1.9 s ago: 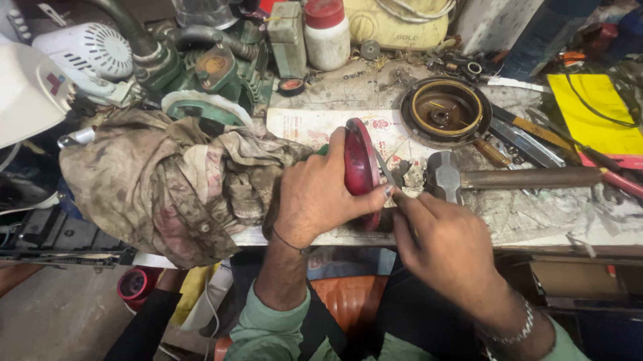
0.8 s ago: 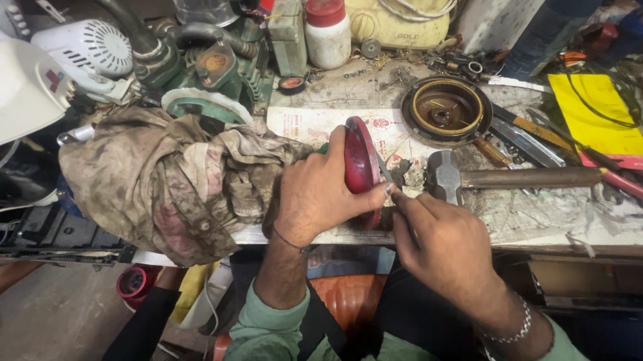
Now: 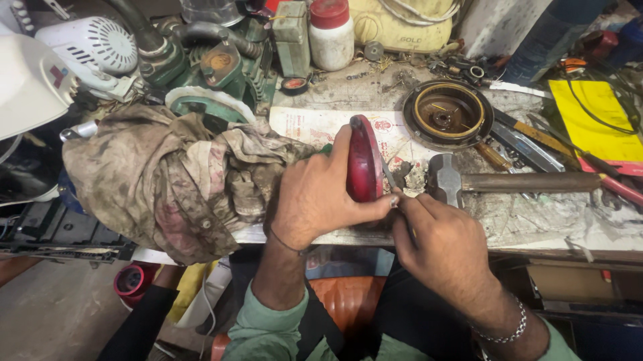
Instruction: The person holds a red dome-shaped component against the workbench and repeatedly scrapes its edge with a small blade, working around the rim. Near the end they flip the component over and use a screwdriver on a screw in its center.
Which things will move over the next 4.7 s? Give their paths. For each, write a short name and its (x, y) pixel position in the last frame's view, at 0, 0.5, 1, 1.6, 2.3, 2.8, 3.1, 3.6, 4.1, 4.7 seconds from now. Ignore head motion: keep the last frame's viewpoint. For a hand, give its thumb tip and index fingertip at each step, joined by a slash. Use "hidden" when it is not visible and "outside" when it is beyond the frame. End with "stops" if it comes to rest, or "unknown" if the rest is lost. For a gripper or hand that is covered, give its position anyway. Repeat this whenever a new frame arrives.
small knife with thin blade: (391, 180) (392, 194) (394, 185) (392, 194) (390, 190) (393, 196) (394, 197) (395, 191) (393, 190) (393, 182)
left hand: (390, 202)/(345, 124) (387, 188)/(342, 132) (387, 186)/(340, 133) (386, 187)/(340, 131) (390, 183)/(339, 128) (392, 188)/(341, 131) (392, 189)/(342, 129) (393, 191)/(342, 131) (393, 188)/(342, 130) (394, 207)/(346, 122)
right hand: (399, 220)/(398, 195) (400, 226)/(397, 203) (399, 219)/(400, 199) (398, 225)/(395, 204) (397, 222)/(396, 205) (398, 226)/(395, 203) (398, 223)/(396, 204) (398, 223)/(399, 205) (399, 220)/(400, 208) (399, 220)/(395, 189)

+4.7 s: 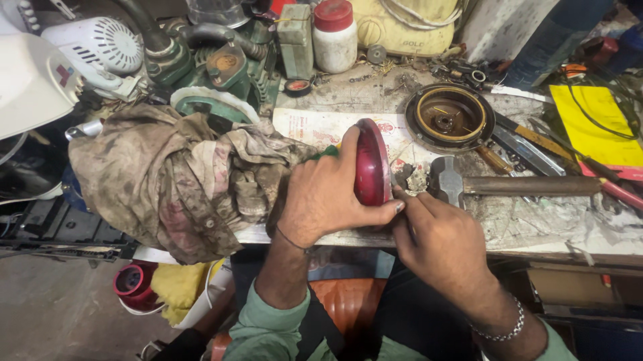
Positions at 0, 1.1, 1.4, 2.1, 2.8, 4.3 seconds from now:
small knife with thin blade: (395, 185) (394, 196) (395, 195) (396, 189) (396, 189) (396, 198)
left hand: (396, 209)/(349, 124) (391, 201)/(344, 127) (393, 198)/(346, 125) (393, 201)/(346, 126) (400, 201)/(351, 126) (393, 196)/(346, 128)
right hand: (400, 222)/(396, 191) (401, 228)/(398, 210) (400, 229)/(400, 212) (398, 225)/(402, 209) (399, 221)/(400, 202) (402, 228)/(398, 203)

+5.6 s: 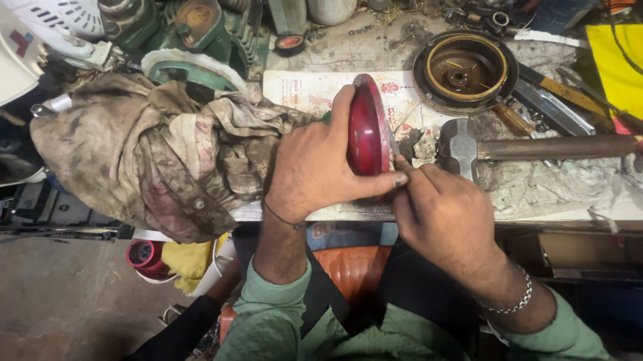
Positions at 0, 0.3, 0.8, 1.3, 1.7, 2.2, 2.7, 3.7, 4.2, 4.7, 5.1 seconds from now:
small knife with thin blade: (395, 148) (395, 160) (399, 169) (397, 160) (398, 169) (397, 161) (395, 155) (397, 169) (394, 153) (388, 145) (397, 160)
left hand: (400, 179)/(345, 84) (393, 169)/(343, 83) (402, 165)/(345, 85) (401, 173)/(344, 90) (396, 171)/(341, 85) (395, 173)/(345, 84) (399, 167)/(344, 83) (391, 153)/(342, 93) (400, 173)/(341, 89) (391, 160)/(340, 83) (393, 165)/(343, 84)
right hand: (405, 194)/(401, 162) (408, 202)/(404, 179) (402, 202)/(401, 177) (404, 196)/(412, 191) (405, 203)/(404, 181) (401, 199)/(401, 176) (400, 194)/(410, 189) (403, 206)/(400, 177) (400, 192)/(409, 188) (399, 197)/(396, 166) (407, 201)/(403, 177)

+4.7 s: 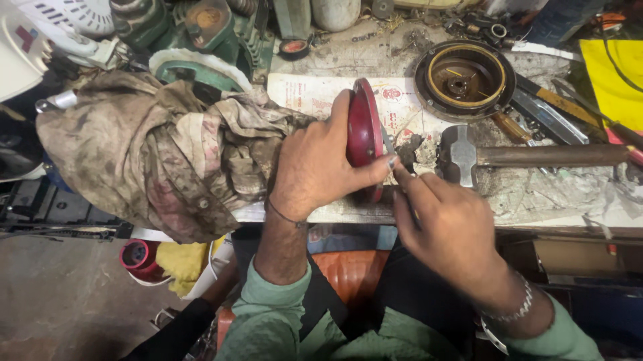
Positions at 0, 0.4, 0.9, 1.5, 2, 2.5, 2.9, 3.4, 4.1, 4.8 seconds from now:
small knife with thin blade: (390, 149) (398, 165) (398, 156) (399, 163) (399, 166) (396, 170) (392, 155) (394, 149) (395, 159) (393, 155)
left hand: (392, 164)/(343, 87) (394, 169)/(346, 88) (403, 182)/(354, 86) (398, 174)/(349, 93) (396, 167)/(346, 90) (395, 169)/(346, 89) (395, 167)/(344, 91) (397, 177)/(344, 87) (387, 161)/(337, 91) (395, 170)/(344, 89)
right hand: (399, 201)/(397, 171) (407, 205)/(404, 181) (404, 197)/(402, 169) (405, 201)/(411, 189) (406, 205)/(405, 182) (402, 205)/(399, 182) (399, 202)/(401, 185) (404, 196)/(406, 179) (401, 201)/(399, 177) (400, 199)/(398, 176)

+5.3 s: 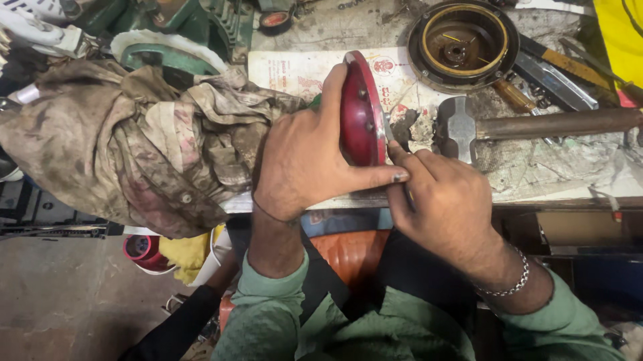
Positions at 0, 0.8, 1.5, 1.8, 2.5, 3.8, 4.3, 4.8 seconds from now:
red dome-shaped component: (362, 114) (351, 115) (351, 112) stops
small knife with thin blade: (389, 134) (380, 129) (386, 153) (386, 153) (387, 139) (387, 148) (381, 137) (376, 145)
left hand: (398, 175)/(338, 62) (381, 144)/(326, 68) (382, 139)/(322, 64) (384, 133)/(323, 66) (378, 127)/(321, 70) (388, 132)/(325, 64) (384, 145)/(325, 67) (388, 141)/(326, 67)
right hand: (402, 184)/(398, 160) (390, 182)/(389, 160) (392, 190)/(384, 160) (398, 198)/(390, 170) (396, 184)/(392, 156) (395, 187)/(390, 161) (394, 189)/(390, 162) (383, 186)/(378, 164)

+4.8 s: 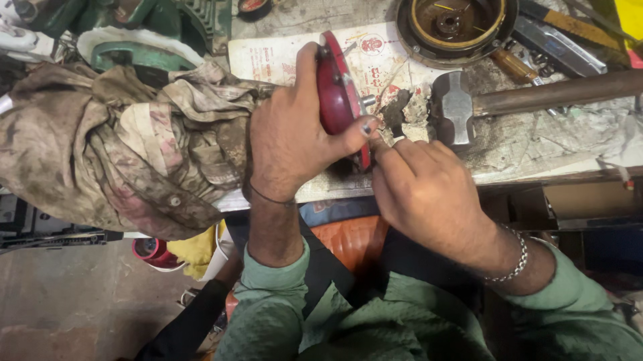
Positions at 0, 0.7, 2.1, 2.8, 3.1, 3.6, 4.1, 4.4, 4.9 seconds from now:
small knife with thin blade: (369, 130) (381, 128) (380, 128) (378, 135) (375, 130) (379, 130) (386, 138) (385, 134) (381, 134)
left hand: (382, 124)/(312, 50) (381, 119)/(316, 45) (382, 116)/(316, 47) (369, 105)/(317, 66) (384, 137)/(317, 59) (381, 121)/(321, 60) (386, 127)/(325, 57) (383, 112)/(325, 69) (375, 102)/(319, 64)
right hand: (379, 173)/(372, 150) (393, 173)/(389, 145) (389, 171)/(385, 143) (390, 178)/(381, 146) (389, 171)/(390, 155) (390, 174)/(390, 157) (397, 178)/(388, 147) (392, 178)/(385, 147) (392, 177)/(383, 147)

